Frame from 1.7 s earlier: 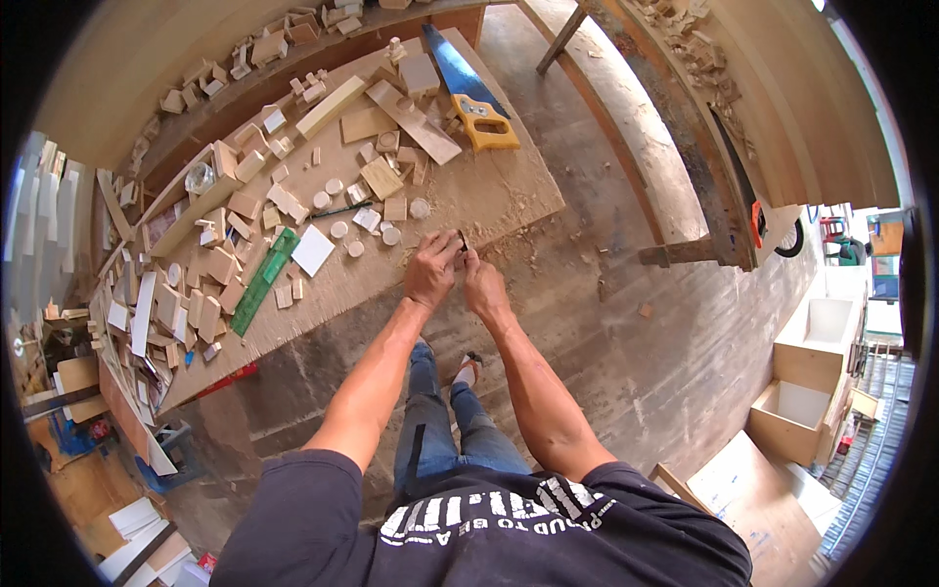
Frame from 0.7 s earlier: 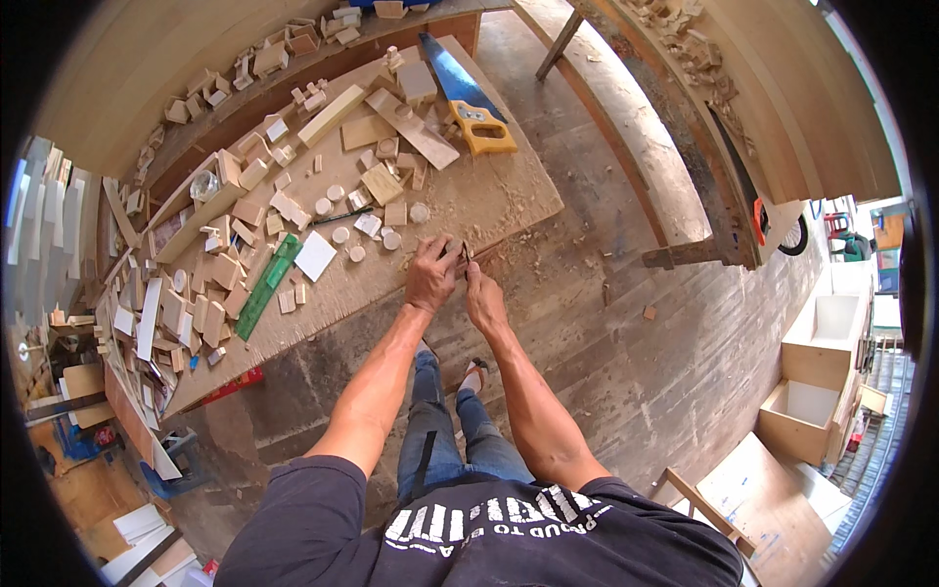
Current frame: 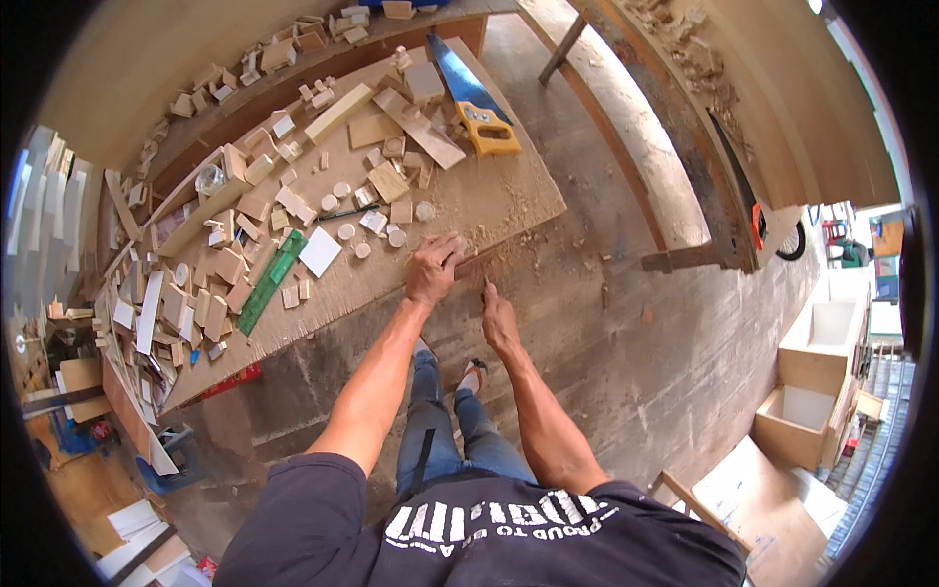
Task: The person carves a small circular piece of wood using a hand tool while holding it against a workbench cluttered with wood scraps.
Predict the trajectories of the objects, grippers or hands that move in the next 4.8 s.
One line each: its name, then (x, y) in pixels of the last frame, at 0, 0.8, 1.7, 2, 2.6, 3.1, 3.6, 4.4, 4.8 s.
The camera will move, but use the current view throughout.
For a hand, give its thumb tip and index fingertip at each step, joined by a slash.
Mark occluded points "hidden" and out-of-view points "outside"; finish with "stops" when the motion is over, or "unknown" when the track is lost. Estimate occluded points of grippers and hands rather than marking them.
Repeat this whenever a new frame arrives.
small carving knife: (486, 280) (470, 249) (469, 257) (468, 258) (472, 256) (468, 256) (484, 261) (469, 250) (477, 258)
right hand: (490, 283)/(481, 303) (475, 253)/(470, 276) (474, 262)/(467, 275) (473, 263)/(465, 271) (478, 259)/(469, 285) (473, 262)/(465, 281) (485, 268)/(473, 292) (474, 256)/(471, 282) (482, 264)/(473, 291)

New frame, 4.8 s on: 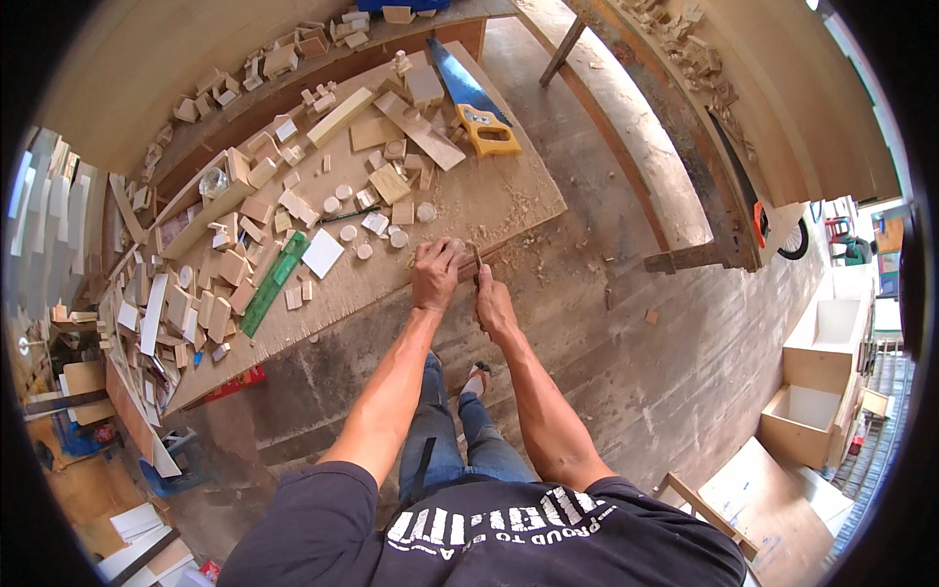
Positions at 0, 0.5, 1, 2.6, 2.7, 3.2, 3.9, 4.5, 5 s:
right hand: (483, 266)/(474, 293) (475, 261)/(466, 280) (471, 256)/(466, 276) (474, 262)/(468, 291) (476, 262)/(473, 292) (478, 267)/(476, 297) (472, 263)/(464, 274) (477, 270)/(476, 293) (476, 258)/(473, 292)

